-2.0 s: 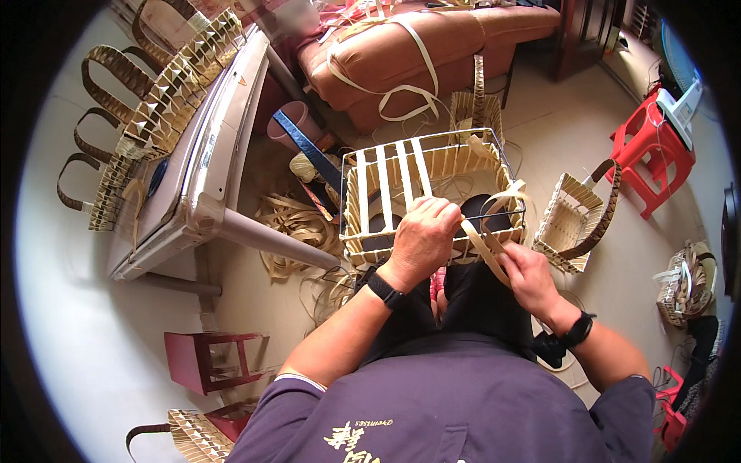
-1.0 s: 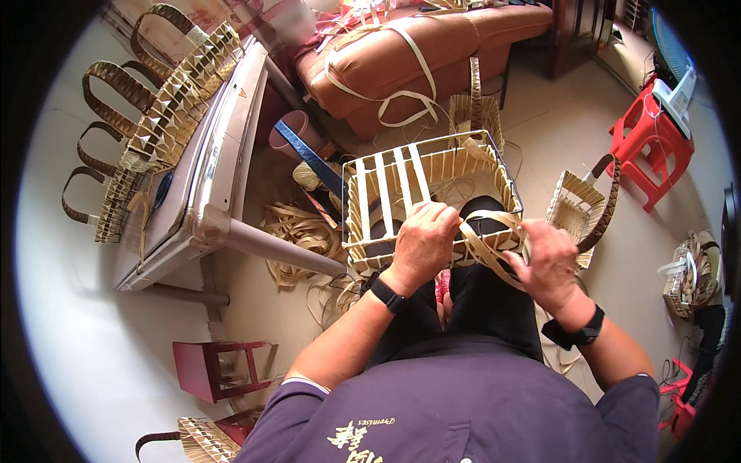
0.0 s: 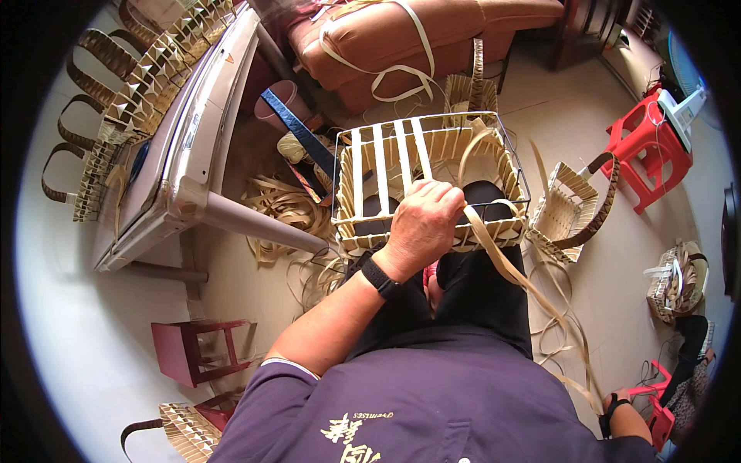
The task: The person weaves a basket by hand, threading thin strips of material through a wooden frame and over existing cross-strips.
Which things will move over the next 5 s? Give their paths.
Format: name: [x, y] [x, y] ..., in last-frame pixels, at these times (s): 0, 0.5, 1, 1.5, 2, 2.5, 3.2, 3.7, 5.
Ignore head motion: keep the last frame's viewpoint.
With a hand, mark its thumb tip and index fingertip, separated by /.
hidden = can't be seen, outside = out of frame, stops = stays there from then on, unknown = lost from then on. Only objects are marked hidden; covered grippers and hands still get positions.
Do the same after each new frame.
rectangular wire-frame basket, partly woven: [428, 182] [435, 174] [430, 176] [436, 174] [428, 179] [437, 173] [434, 177] [449, 179] [413, 186]
long tan weaving strip: [496, 252] [475, 237] [494, 247] [482, 240] [485, 250] [481, 239] [491, 251] [499, 251] [544, 68]
left hand: [471, 220]/[466, 217] [465, 216]/[462, 217] [472, 219]/[467, 217] [470, 218]/[466, 217] [467, 221]/[462, 219] [467, 217]/[461, 218] [472, 220]/[468, 219] [489, 223]/[485, 221] [522, 137]/[508, 130]
right hand: [610, 391]/[612, 389] [486, 260]/[498, 243] [606, 395]/[606, 393] [502, 258]/[503, 250] [593, 415]/[595, 411] [502, 257]/[499, 248] [541, 294]/[534, 297] [576, 375]/[576, 372] [575, 31]/[584, 38]

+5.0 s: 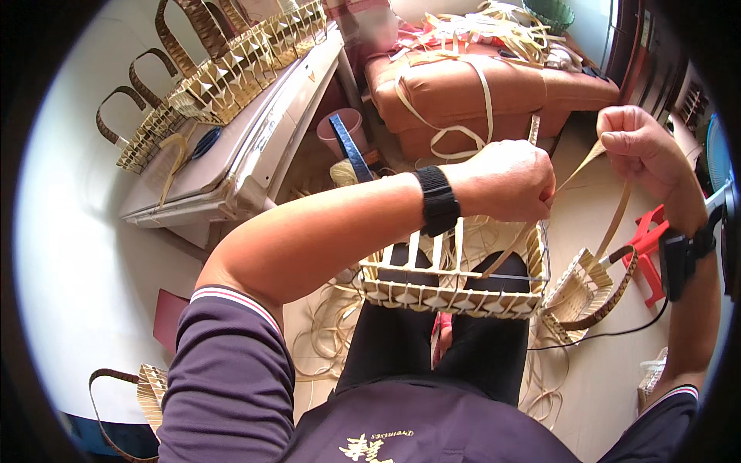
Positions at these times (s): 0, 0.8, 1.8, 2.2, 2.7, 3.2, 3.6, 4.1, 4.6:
rectangular wire-frame basket, partly woven: [454, 247] [460, 244] [464, 254] [462, 256] [467, 259] [467, 258] [465, 247] stops
long tan weaving strip: [579, 168] [495, 213] [495, 227] [494, 227] [500, 235] [504, 243] [502, 255] [497, 260] [489, 286]
left hand: [550, 224]/[541, 216] [500, 193]/[491, 195] [510, 215]/[497, 201] [504, 211]/[500, 203] [501, 206]/[496, 202] [506, 206]/[503, 198] [491, 340]/[506, 316] [504, 317]/[499, 277] [495, 325]/[499, 335]
right hand: [609, 138]/[617, 143] [507, 194]/[502, 189] [506, 207]/[500, 199] [512, 187]/[515, 186] [505, 219]/[497, 199] [508, 243]/[506, 247] [505, 276]/[499, 281] [502, 274]/[501, 278] [519, 283]/[520, 286]

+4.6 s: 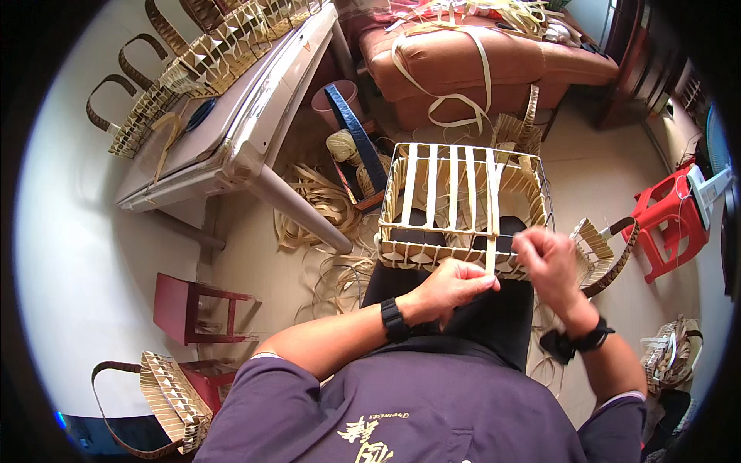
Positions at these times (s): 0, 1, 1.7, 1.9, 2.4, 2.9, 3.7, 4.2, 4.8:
long tan weaving strip: [492, 249] [495, 252] [541, 315] [521, 310] [506, 287] [521, 306] [512, 251] [507, 242] [517, 193]
left hand: [500, 289]/[504, 300] [498, 255]/[506, 243] [496, 249]/[503, 247] [507, 250]/[512, 248] [498, 246]/[500, 244] [492, 247]/[497, 245] [507, 258]/[508, 243] [504, 253]/[503, 249] [506, 248]/[503, 243]
right hand: [523, 245]/[524, 249] [498, 298]/[491, 300] [596, 395]/[578, 406] [559, 420]/[557, 425] [520, 299]/[515, 317] [593, 462]/[598, 459] [500, 216]/[509, 230] [501, 166]/[513, 165] [501, 249]/[492, 240]

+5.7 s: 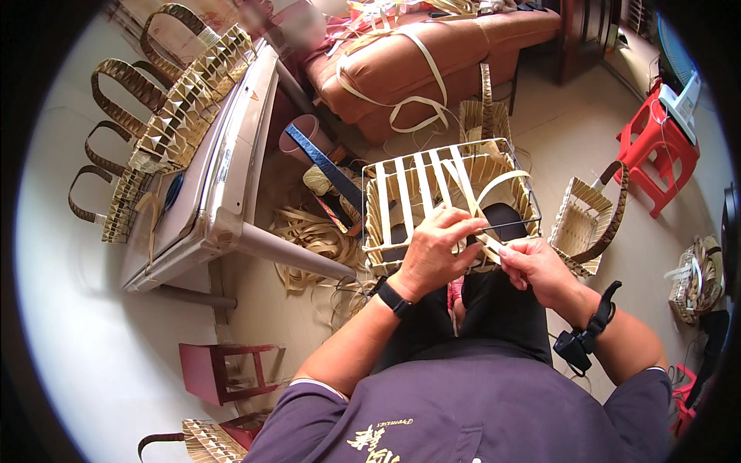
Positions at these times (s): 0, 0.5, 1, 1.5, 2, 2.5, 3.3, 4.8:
long tan weaving strip: [489, 242] [507, 269] [528, 285] [505, 287] [503, 271] [508, 271] [524, 267] [497, 252]
left hand: [488, 256]/[492, 237] [486, 248]/[492, 242] [482, 245]/[488, 239] [484, 247]/[492, 241] [480, 244]/[485, 239] [488, 242]/[491, 238] stops
right hand: [507, 251]/[515, 274] [542, 327]/[546, 319] [590, 369]/[584, 366] [570, 400]/[564, 401] [556, 254]/[554, 236] [568, 283]/[565, 282] [577, 341]/[580, 343] [496, 289]/[504, 283]

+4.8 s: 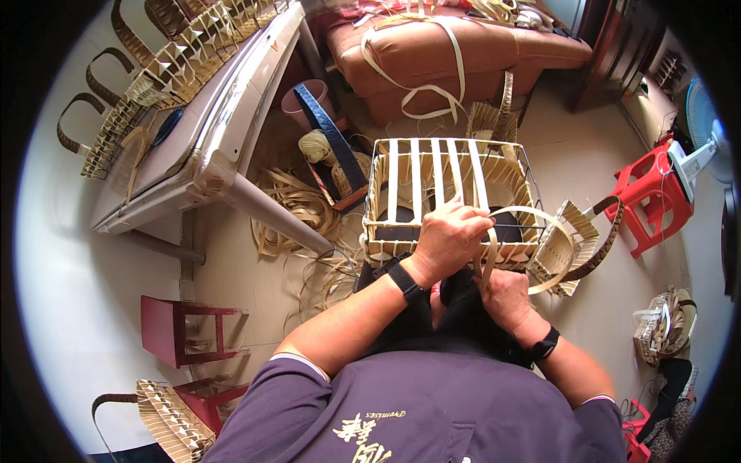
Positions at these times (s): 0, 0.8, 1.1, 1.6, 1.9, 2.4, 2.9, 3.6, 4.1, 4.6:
long tan weaving strip: [492, 251] [491, 263] [503, 267] [497, 266] [498, 262] [502, 272] [503, 273] [490, 265] [500, 268] [506, 271]
right hand: [482, 287]/[491, 283] [468, 263]/[462, 278] [528, 316]/[535, 318] [500, 295]/[497, 287] [495, 266]/[503, 283] [551, 308]/[553, 307] [567, 360]/[569, 358] [504, 306]/[508, 314] [509, 305]/[511, 290] [566, 369]/[569, 369]

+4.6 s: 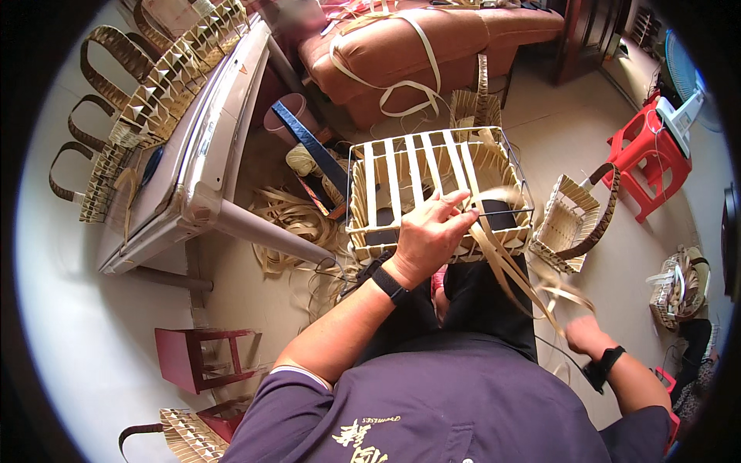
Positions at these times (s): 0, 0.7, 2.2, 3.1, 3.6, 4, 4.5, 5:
long tan weaving strip: [500, 257] [477, 254] [491, 259] [492, 260] [477, 254] [492, 255] [490, 257] [492, 250]
right hand: [580, 345]/[583, 345] [483, 248]/[483, 266] [534, 305]/[531, 285] [547, 318]/[545, 303] [527, 303]/[530, 304] [533, 303]/[533, 283] [573, 328]/[577, 328] [483, 270]/[482, 255]

